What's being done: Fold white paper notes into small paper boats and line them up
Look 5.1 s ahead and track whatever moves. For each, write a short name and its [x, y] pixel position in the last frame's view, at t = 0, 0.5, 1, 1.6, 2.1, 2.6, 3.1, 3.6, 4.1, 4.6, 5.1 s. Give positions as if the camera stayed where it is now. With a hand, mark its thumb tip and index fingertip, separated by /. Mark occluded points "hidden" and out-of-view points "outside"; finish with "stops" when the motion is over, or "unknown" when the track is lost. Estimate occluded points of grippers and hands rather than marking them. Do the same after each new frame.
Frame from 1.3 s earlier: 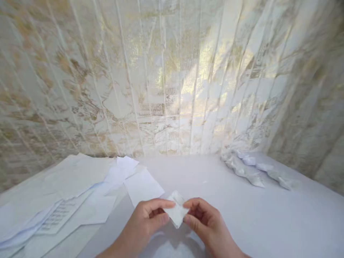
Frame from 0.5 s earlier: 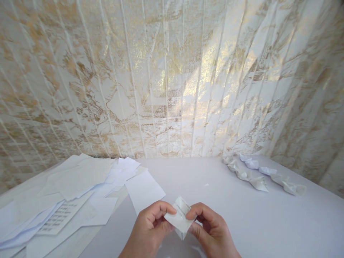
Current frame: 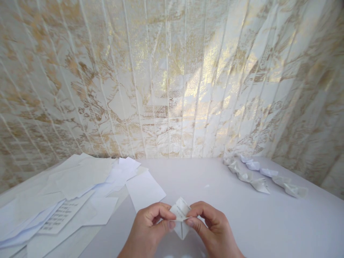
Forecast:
folded white paper boat: [181, 217] [181, 218] [181, 219] [181, 219] [180, 219] [180, 227] [181, 242] [185, 239] [185, 207] [184, 217] [183, 213]
left hand: [176, 223]/[175, 224] [177, 217]/[170, 226] [178, 216]/[166, 224] [179, 216]/[169, 200] [180, 213]/[176, 205] [181, 221]/[173, 230] [183, 237]/[173, 244] [182, 222]/[172, 238] [188, 226]/[189, 225] [180, 215]/[181, 212] [177, 220]/[180, 217]
right hand: [187, 218]/[188, 223] [186, 215]/[192, 225] [186, 215]/[194, 227] [187, 215]/[194, 227] [186, 217]/[194, 227] [187, 221]/[193, 221] [179, 236]/[190, 240] [186, 220]/[196, 235] [191, 208]/[193, 216] [186, 221]/[187, 211] [187, 221]/[189, 222]

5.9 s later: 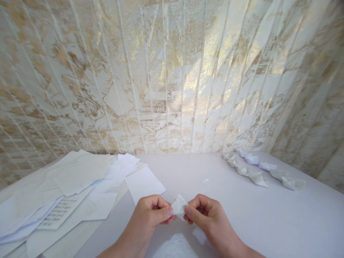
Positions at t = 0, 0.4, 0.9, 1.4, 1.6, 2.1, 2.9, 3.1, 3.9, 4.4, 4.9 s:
folded white paper boat: [179, 207] [178, 207] [179, 209] [177, 212] [178, 212] [178, 212] [178, 218] [179, 214] [178, 218] [180, 219] [180, 223]
left hand: [175, 208]/[169, 216] [175, 209]/[166, 218] [177, 212]/[169, 212] [181, 216]/[178, 216] [181, 214]/[179, 217] [179, 213]/[178, 216] [177, 229]/[176, 213] [178, 225]/[178, 207] [182, 219]/[181, 207] [185, 233]/[184, 212] [183, 228]/[185, 212]
right hand: [183, 206]/[189, 217] [183, 207]/[191, 216] [185, 210]/[192, 217] [182, 212]/[191, 216] [180, 210]/[190, 213] [182, 213]/[186, 216] [181, 212]/[187, 219] [182, 209]/[187, 215] [179, 222]/[180, 219] [179, 220]/[181, 220] [185, 223]/[179, 219]

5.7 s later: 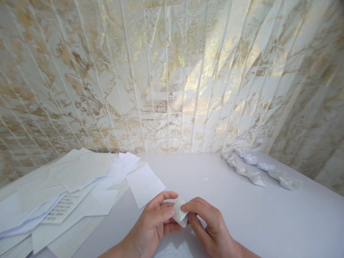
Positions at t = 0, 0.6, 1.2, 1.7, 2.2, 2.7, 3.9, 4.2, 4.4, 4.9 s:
folded white paper boat: [180, 212] [178, 211] [179, 220] [183, 228] [182, 224] [179, 226] [181, 212] [177, 212] [178, 215] [180, 218]
left hand: [177, 210]/[176, 200] [184, 222]/[179, 205] [188, 228]/[181, 233] [191, 235]/[181, 243] [190, 232]/[183, 238] [185, 232]/[176, 232] [179, 210]/[181, 208] [177, 212]/[180, 209] [174, 218]/[184, 217] [177, 221]/[187, 219]
right hand: [191, 213]/[181, 213] [180, 216]/[181, 212] [181, 214]/[188, 227] [177, 227]/[185, 235] [184, 207]/[185, 225] [183, 219]/[194, 231] [185, 213]/[178, 219] [184, 216]/[176, 216] [181, 221]/[180, 220] [187, 221]/[184, 224]

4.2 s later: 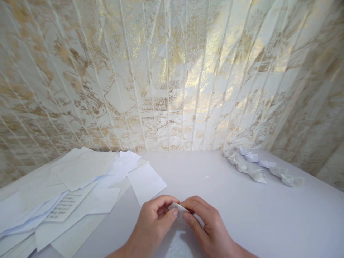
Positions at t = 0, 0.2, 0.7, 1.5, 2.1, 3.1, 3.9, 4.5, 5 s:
folded white paper boat: [179, 209] [180, 213] [182, 215] [180, 217] [181, 213] [182, 219] [182, 219] [178, 219] [178, 226]
left hand: [178, 209]/[181, 207] [176, 215]/[185, 215] [179, 219]/[189, 216] [171, 217]/[178, 222] [174, 214]/[180, 217] [171, 221]/[181, 220] [171, 223]/[183, 208] [172, 221]/[181, 219] [170, 220]/[180, 217]
right hand: [185, 213]/[177, 214] [183, 218]/[181, 218] [188, 218]/[186, 222] [187, 221]/[183, 224] [188, 217]/[183, 220] [195, 228]/[186, 221] [193, 234]/[187, 225] [190, 228]/[188, 222] [193, 228]/[185, 222]

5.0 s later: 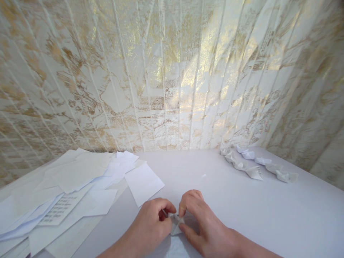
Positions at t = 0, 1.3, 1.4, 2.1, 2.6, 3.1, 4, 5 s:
folded white paper boat: [176, 224] [172, 220] [171, 220] [171, 225] [170, 229] [169, 231] [171, 215] [177, 219]
left hand: [168, 219]/[177, 216] [156, 219]/[172, 210] [156, 219]/[172, 210] [164, 218]/[175, 218] [167, 219]/[170, 223] [163, 223]/[166, 226] [168, 209]/[163, 210] [177, 213]/[171, 204]
right hand: [190, 226]/[182, 221] [189, 224]/[181, 235] [190, 224]/[184, 236] [191, 230]/[185, 243] [189, 233]/[182, 246] [189, 226]/[181, 239] [178, 219]/[179, 195] [181, 217]/[181, 203]

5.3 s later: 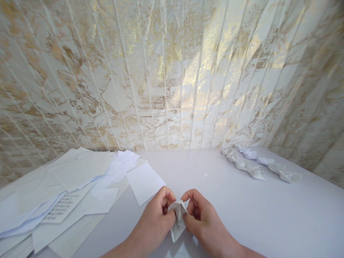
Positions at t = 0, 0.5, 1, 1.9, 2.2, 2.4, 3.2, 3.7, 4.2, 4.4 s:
folded white paper boat: [178, 219] [182, 228] [181, 233] [179, 238] [179, 236] [177, 236] [175, 217] [176, 220] [174, 223] [174, 224]
left hand: [174, 213]/[173, 207] [172, 220]/[166, 229] [168, 216]/[168, 223] [173, 222]/[174, 229] [171, 224]/[171, 233] [171, 222]/[170, 230] [172, 209]/[165, 212] [168, 213]/[167, 220] [164, 214]/[165, 221] [163, 211]/[164, 220]
right hand: [184, 218]/[182, 206] [187, 219]/[179, 208] [188, 223]/[175, 210] [188, 222]/[175, 220] [186, 220]/[174, 220] [189, 228]/[178, 234] [185, 225]/[176, 224] [184, 231]/[179, 233] [181, 234]/[179, 235] [178, 232]/[179, 237]

